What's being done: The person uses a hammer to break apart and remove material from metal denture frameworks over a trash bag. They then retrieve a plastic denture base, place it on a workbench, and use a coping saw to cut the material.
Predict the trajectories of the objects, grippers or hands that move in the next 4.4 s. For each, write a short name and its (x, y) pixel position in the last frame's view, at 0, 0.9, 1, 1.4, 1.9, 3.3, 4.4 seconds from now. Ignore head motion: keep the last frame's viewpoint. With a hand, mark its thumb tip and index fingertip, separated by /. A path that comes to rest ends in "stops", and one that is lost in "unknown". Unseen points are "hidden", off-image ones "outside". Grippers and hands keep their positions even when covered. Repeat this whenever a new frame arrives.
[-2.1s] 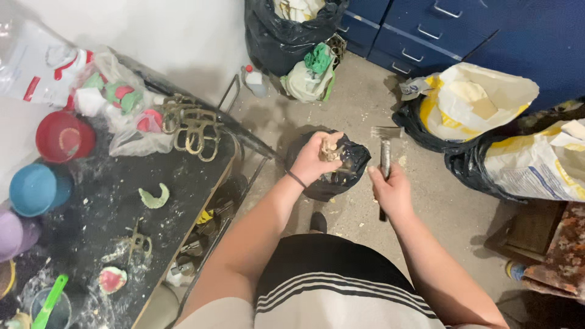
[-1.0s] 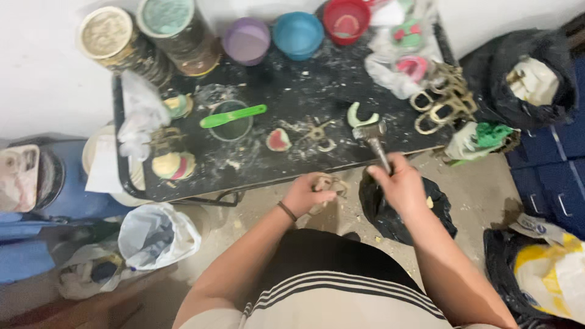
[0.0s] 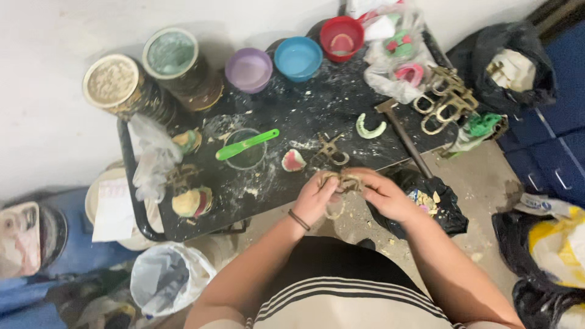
brass articulator frame with loop: (340, 192) (428, 203) (425, 204) (417, 205) (422, 208) (440, 126) (435, 114)
small brass articulator piece with pin: (330, 150) (352, 133) (380, 139) (441, 161) (448, 165) (448, 120) hidden
left hand: (334, 177)/(339, 179) (373, 138)/(354, 131) (402, 145)/(390, 127) (464, 170)/(464, 162) (469, 176)/(470, 171) (374, 221)/(370, 210) (352, 208)/(342, 209)
right hand: (357, 190)/(344, 177) (447, 199)/(447, 205) (459, 186)/(449, 200) (491, 181)/(430, 182) (486, 183)/(439, 185) (471, 130)/(468, 132) (383, 154)/(380, 146)

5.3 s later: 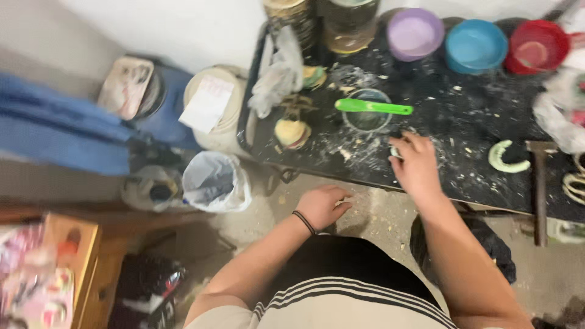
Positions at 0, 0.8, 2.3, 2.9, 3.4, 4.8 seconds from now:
pale green horseshoe dental cast: (505, 161) hidden outside outside hidden hidden
left hand: (351, 204)/(348, 197) (298, 270)/(294, 259) outside outside outside outside

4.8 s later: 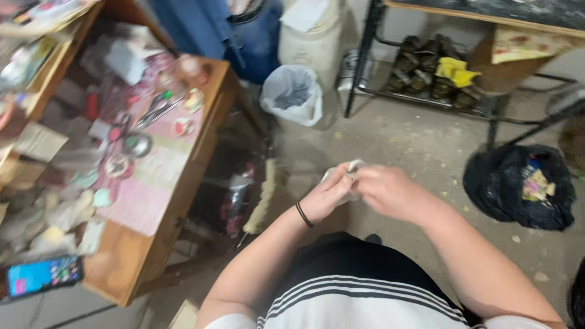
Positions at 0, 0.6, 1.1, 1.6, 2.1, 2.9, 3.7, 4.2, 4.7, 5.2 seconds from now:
small clear plastic bag with casts: (344, 181) (483, 167) (506, 130) (540, 70) (537, 43) (504, 40) (383, 71) (257, 148) (235, 170) (225, 161)
green dental cast with pink wax plate: outside outside outside outside outside outside (393, 42) (226, 99) (205, 91) (207, 89)
left hand: (348, 171)/(358, 163) (485, 157)/(476, 157) (507, 123)/(501, 118) (546, 64)/(531, 66) (527, 55)/(512, 45) (498, 42)/(494, 37) (384, 79)/(378, 71) (263, 154)/(257, 153) (240, 176)/(236, 177) (232, 168)/(228, 169)
right hand: (358, 194)/(355, 194) (481, 146)/(481, 147) (512, 132)/(519, 106) (565, 56)/(561, 55) (562, 45)/(561, 46) (511, 28)/(504, 23) (393, 51)/(390, 32) (230, 108)/(222, 92) (210, 99)/(199, 87) (185, 79)/(179, 63)

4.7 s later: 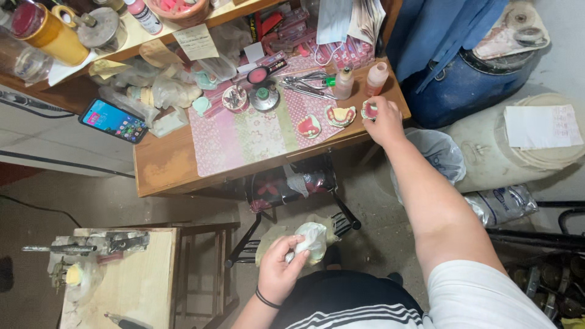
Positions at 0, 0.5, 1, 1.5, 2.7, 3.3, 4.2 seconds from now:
small clear plastic bag with casts: (309, 241) (312, 226) (295, 197) (252, 239) (198, 145) (194, 149) (194, 149)
plastic bottle of pink liquid: (377, 79) (378, 79) (363, 105) (218, 125) (213, 122) stops
left hand: (307, 251)/(303, 241) (309, 236)/(306, 227) (293, 206)/(288, 196) (251, 249)/(247, 239) (204, 160)/(199, 152) (322, 229)/(316, 232) (327, 226)/(316, 234)
right hand: (364, 120)/(370, 102) (369, 85)/(381, 67) (352, 114)/(363, 93) (212, 134)/(209, 117) (359, 193)/(356, 185) (382, 193)/(374, 199) (453, 237)/(450, 234)

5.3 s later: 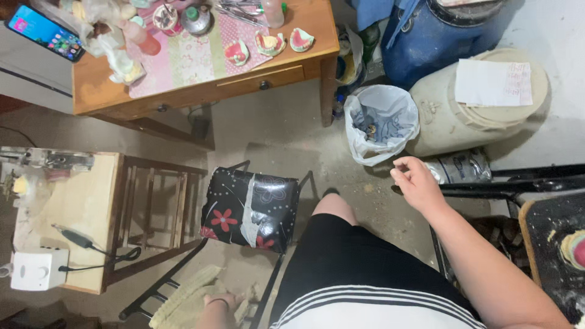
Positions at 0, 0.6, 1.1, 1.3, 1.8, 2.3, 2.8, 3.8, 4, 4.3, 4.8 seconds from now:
waste bin with white liner: (381, 123) (381, 123) (380, 125) (381, 123) (333, 144) (324, 149) stops
wooden desk drawer: (262, 80) (262, 80) (262, 80) (262, 80) (262, 80) (262, 80) (267, 97) (257, 125) stops
white coping saw: hidden hidden hidden hidden hidden hidden (222, 92) (235, 108) (232, 112) (232, 120) (302, 125)
left hand: (241, 294)/(237, 294) (295, 120)/(295, 119) (297, 106)/(302, 102) (291, 112)/(297, 108) (271, 128)/(275, 123) (260, 127)/(264, 123) (217, 114)/(221, 114) (225, 134)/(226, 134) (225, 134)/(225, 135) (222, 136)/(224, 137) (241, 163)/(243, 154)
right hand: (395, 170)/(396, 164) (393, 146)/(396, 146) (352, 137)/(356, 131) (351, 139)/(351, 139) (303, 142)/(304, 143) (294, 114)/(296, 117) (278, 116)/(279, 111) (251, 134)/(252, 131) (250, 130)/(254, 126) (262, 139)/(267, 135) (308, 152)/(311, 152)

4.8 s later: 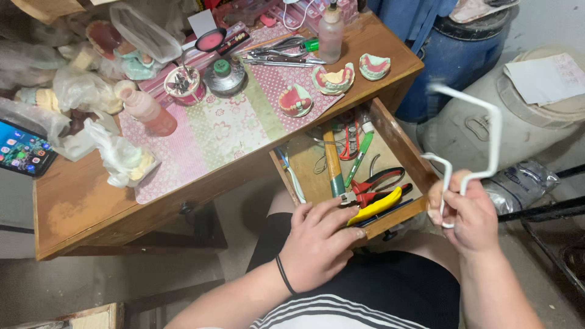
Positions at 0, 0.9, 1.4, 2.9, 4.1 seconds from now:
green dental cast with pink wax plate: (374, 66) (374, 66) (374, 66) (388, 74) (392, 77)
white coping saw: (468, 146) (469, 138) (462, 114) (449, 101) (429, 85)
denture cast with yellow centre: (333, 79) (333, 79) (333, 79) (285, 72) (285, 72)
left hand: (349, 249)/(359, 231) (299, 136)/(298, 126) (327, 99)/(343, 76) (390, 95)/(400, 65) (390, 99)/(395, 71)
right hand: (442, 196)/(452, 193) (433, 185)/(443, 186) (428, 160)/(434, 164) (430, 139)/(426, 132) (421, 118)/(417, 115)

